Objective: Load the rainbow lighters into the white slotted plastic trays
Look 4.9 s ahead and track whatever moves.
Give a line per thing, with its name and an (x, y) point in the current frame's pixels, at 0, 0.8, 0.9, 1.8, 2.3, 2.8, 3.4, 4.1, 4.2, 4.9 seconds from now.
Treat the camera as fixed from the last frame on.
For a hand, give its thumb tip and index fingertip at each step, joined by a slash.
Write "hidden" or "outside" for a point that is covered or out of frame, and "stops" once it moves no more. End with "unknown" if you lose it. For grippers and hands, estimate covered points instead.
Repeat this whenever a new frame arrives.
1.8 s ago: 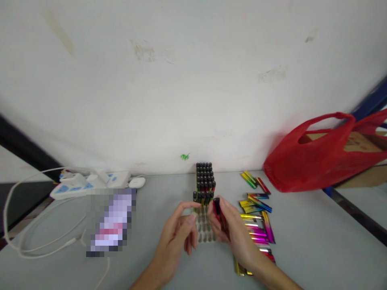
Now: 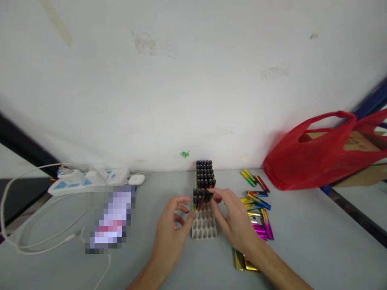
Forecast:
green and gold lighter: (249, 179) (240, 178) (237, 181) (227, 205) (226, 215) (214, 213) (214, 218) stops
green and gold lighter: (251, 176) (243, 175) (239, 177) (222, 197) (227, 198) stops
red and gold lighter: (262, 184) hidden hidden (226, 190) (235, 193) stops
left hand: (192, 211)/(191, 202) (192, 211)/(192, 207) (192, 210)/(191, 207) (193, 210)/(192, 207) (200, 216)/(197, 223) (212, 229)/(205, 241) (214, 232)/(206, 246) stops
right hand: (215, 202)/(208, 192) (243, 183)/(240, 174) (238, 186)/(233, 176) (232, 209)/(226, 206) (224, 220)/(225, 220) (208, 215)/(210, 220) (212, 204)/(210, 224) (212, 202)/(215, 224) stops

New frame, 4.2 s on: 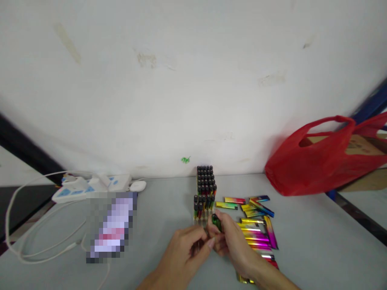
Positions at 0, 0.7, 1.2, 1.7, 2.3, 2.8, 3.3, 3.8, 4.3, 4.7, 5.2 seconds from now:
green and gold lighter: (217, 223) (217, 224) (217, 223) (218, 222) (215, 215) (212, 210) (208, 209) (207, 207) stops
right hand: (213, 209)/(216, 230) (214, 209)/(216, 229) (215, 209)/(216, 230) (215, 210)/(217, 230) (215, 207)/(204, 211) (212, 212)/(206, 206) (209, 214)/(207, 203) (213, 213)/(206, 202) (212, 213)/(205, 207) (211, 214)/(207, 211) (211, 215)/(203, 206)

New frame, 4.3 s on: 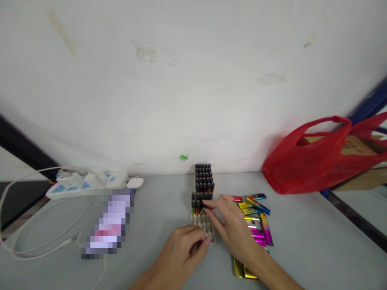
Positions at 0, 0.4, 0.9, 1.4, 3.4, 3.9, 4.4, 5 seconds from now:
green and gold lighter: hidden hidden hidden (224, 202) (215, 205) (215, 225) (216, 223) (217, 221)
right hand: (209, 211)/(202, 205) (208, 211)/(204, 209) (208, 213)/(201, 203) (225, 197)/(222, 199) (212, 211)/(206, 219) (212, 208)/(214, 234) unknown

